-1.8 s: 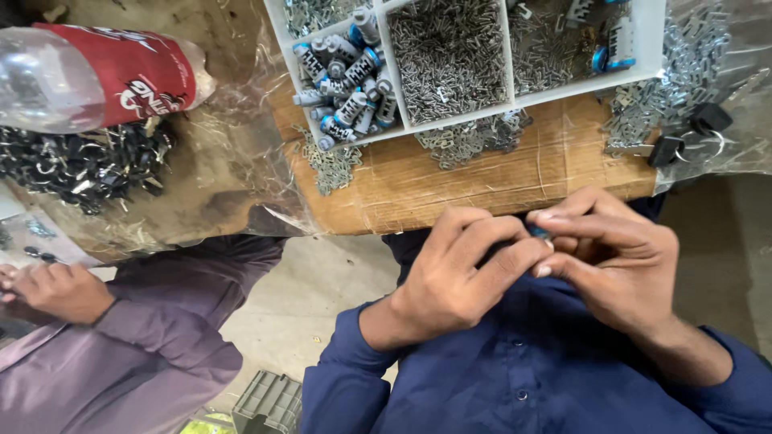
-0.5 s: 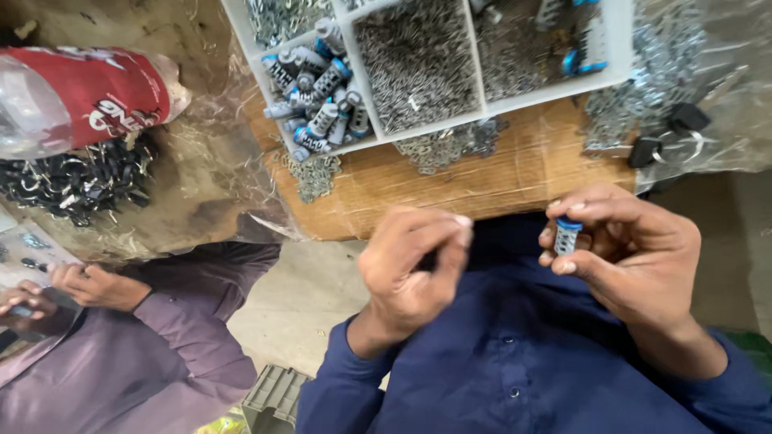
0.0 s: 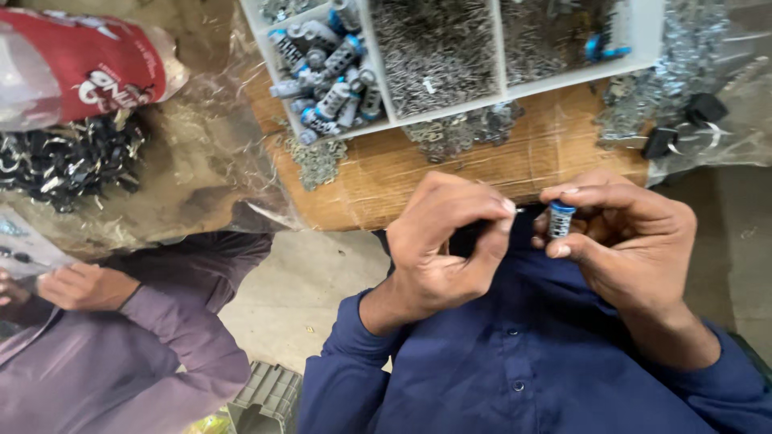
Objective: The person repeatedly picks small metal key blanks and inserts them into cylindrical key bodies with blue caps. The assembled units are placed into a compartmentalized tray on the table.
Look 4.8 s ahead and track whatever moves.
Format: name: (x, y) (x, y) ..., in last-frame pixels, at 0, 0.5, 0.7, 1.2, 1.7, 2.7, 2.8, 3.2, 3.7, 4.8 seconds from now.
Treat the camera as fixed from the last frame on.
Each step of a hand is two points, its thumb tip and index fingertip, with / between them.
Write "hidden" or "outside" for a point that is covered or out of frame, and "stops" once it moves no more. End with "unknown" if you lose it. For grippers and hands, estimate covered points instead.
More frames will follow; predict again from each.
grey lock cylinder with blue cap: (560, 221) (548, 227) (534, 237) (585, 253) (557, 227) (653, 243) (653, 228) (643, 231) (611, 206) (651, 230)
left hand: (508, 221)/(511, 214) (526, 237)/(530, 226) (510, 263)/(523, 247) (504, 206)/(509, 178) (517, 237)/(539, 227) (597, 143)/(594, 73) (595, 165)/(594, 88) (593, 197)/(597, 126) (503, 222)/(527, 207) (596, 173)/(595, 120)
right hand: (556, 242)/(567, 204) (543, 252)/(552, 210) (535, 269)/(538, 229) (574, 265)/(587, 224) (555, 246)/(564, 202) (638, 262)/(661, 223) (638, 257)/(662, 218) (630, 245)/(657, 202) (608, 234)/(631, 184) (637, 254)/(659, 213)

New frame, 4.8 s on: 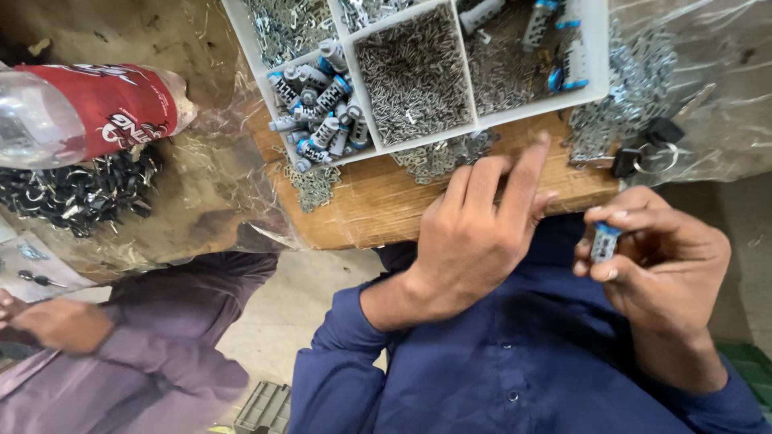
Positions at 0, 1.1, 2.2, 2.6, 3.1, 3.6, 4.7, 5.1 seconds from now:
grey lock cylinder with blue cap: (604, 242) (594, 221) (549, 236) (622, 233) (504, 243) hidden hidden hidden
pair of black-headed keys on ring: (649, 148) (649, 148) (649, 148) (649, 148) (404, 294) outside hidden hidden
left hand: (549, 194)/(540, 149) (489, 241)/(503, 225) (535, 244)/(539, 235) (573, 241)/(588, 205) (421, 287)/(404, 273) outside (397, 103)/(380, 96) (391, 71)/(372, 62)
right hand: (594, 265)/(609, 227) (583, 237)/(600, 197) (542, 258)/(556, 212) (631, 263)/(623, 231) (525, 237)/(519, 232) (406, 323)/(392, 310) (464, 36)/(447, 3) (427, 68)/outside

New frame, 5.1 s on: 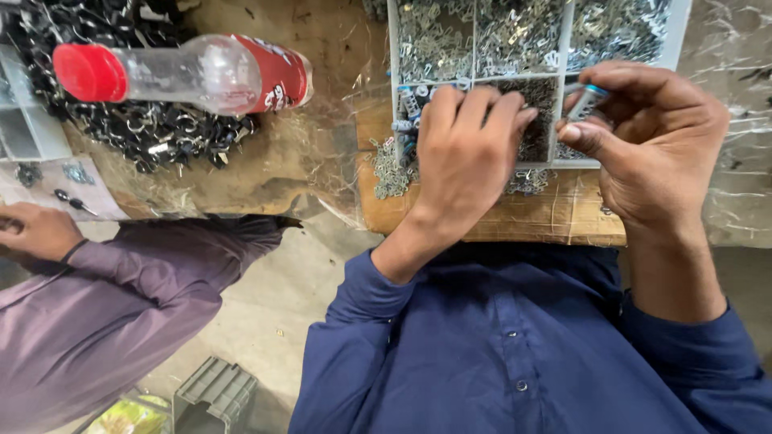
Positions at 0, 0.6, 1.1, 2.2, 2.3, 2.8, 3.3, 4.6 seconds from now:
grey lock cylinder with blue cap: (584, 105) (568, 110) (563, 113) (565, 117) (562, 118) (561, 122) (561, 131) (565, 125)
left hand: (529, 116)/(519, 106) (531, 121)/(524, 113) (536, 118)/(530, 113) (536, 112)/(529, 105) (538, 119)/(533, 106) (539, 128)/(535, 121) (544, 139)/(537, 125) (548, 133)/(543, 123)
right hand: (565, 123)/(592, 80) (553, 124)/(582, 95) (548, 132)/(581, 104) (552, 130)/(579, 102) (551, 134)/(579, 109) (550, 136)/(578, 115) (556, 138)/(577, 116) (550, 135)/(581, 108)

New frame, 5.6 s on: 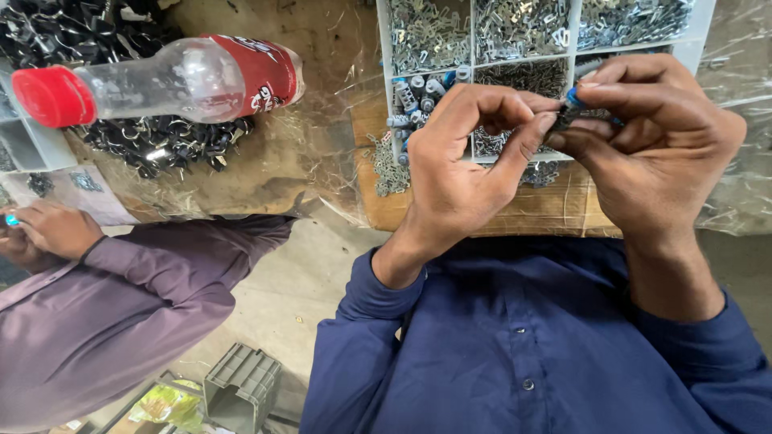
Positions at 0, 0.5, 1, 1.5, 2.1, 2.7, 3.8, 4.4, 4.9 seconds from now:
grey lock cylinder with blue cap: (567, 111) (559, 119) (552, 127) (554, 115) (574, 106) (567, 104) (574, 117) (713, 243) (716, 299)
left hand: (543, 118)/(522, 120) (535, 127)/(513, 137) (532, 137)/(507, 145) (519, 116)/(511, 97) (541, 112)/(531, 95) (533, 114)/(530, 95) (554, 127)/(549, 120) (763, 163)/outside outside
right hand: (554, 124)/(587, 93) (552, 131)/(575, 102) (544, 135)/(565, 115) (542, 140)/(564, 93) (567, 123)/(597, 93) (553, 125)/(592, 94) (561, 125)/(596, 103) (684, 264)/(723, 234) (698, 311)/(733, 291)

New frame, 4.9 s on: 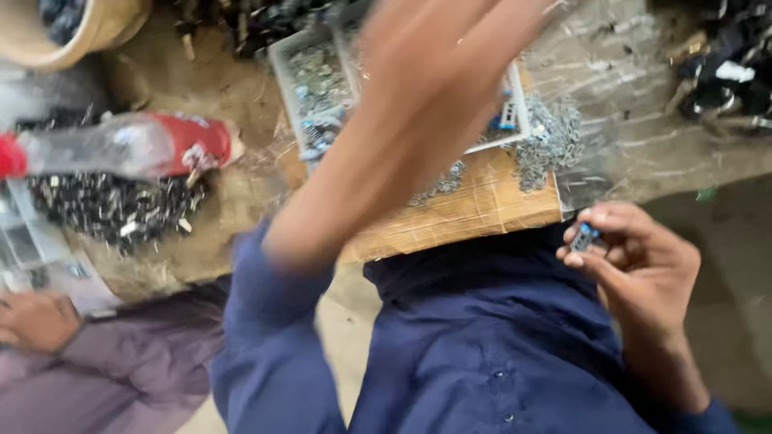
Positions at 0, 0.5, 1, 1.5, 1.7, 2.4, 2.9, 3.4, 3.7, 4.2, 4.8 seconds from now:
grey lock cylinder with blue cap: (584, 239) (596, 189) (583, 219) (469, 260) (458, 274) (432, 285) (453, 265) (437, 293) (433, 308) (455, 281) (470, 280)
left hand: (490, 102)/(498, 80) (501, 213)/(506, 196) (466, 227)/(458, 194) (444, 265)/(440, 252) (425, 283)/(430, 268) (400, 285)/(387, 264) (421, 273)/(415, 261) (416, 297)/(410, 284) (409, 311)/(405, 297) (414, 257)/(396, 223) (412, 272)/(412, 256)
right hand: (575, 255)/(591, 228) (574, 213)/(610, 186) (558, 239)/(593, 206) (471, 277)/(472, 244) (460, 286)/(459, 258) (438, 302)/(432, 272) (455, 281)/(456, 249) (442, 307)/(435, 279) (439, 323)/(430, 297) (453, 296)/(453, 266) (468, 295)/(470, 264)

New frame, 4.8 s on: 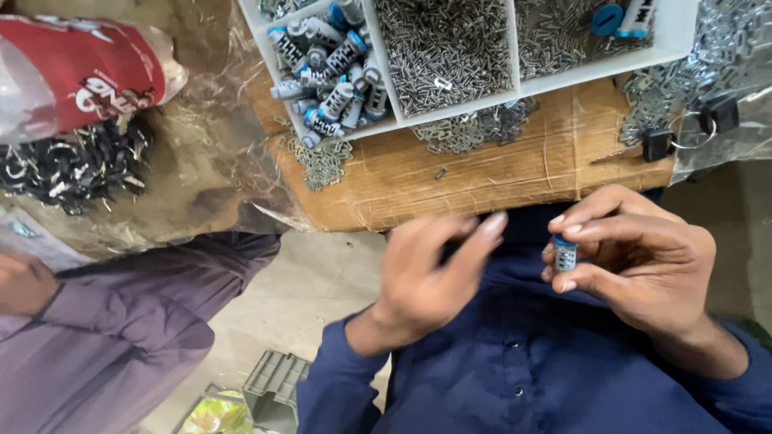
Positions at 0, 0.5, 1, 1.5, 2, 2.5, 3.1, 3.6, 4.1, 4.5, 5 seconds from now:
grey lock cylinder with blue cap: (564, 253) (625, 251) (578, 228) (553, 228) (559, 226) (503, 251) (514, 218) (493, 210) (518, 227) (520, 222) (532, 221)
left hand: (481, 240)/(488, 222) (603, 148)/(598, 75) (499, 212)/(499, 198) (528, 235)/(521, 230) (538, 244)/(542, 239) (459, 252)/(457, 245) (364, 167)/(330, 137) (380, 186)/(345, 151) (388, 213)/(367, 187) (393, 228)/(393, 223) (410, 201)/(405, 197)
right hand: (558, 272)/(566, 232) (606, 260)/(635, 221) (574, 249)/(593, 200) (552, 251)/(556, 208) (557, 247)/(568, 203) (515, 265)/(506, 235) (513, 238)/(512, 201) (498, 229)/(492, 193) (515, 244)/(518, 202) (519, 241)/(524, 200) (528, 240)/(538, 199)

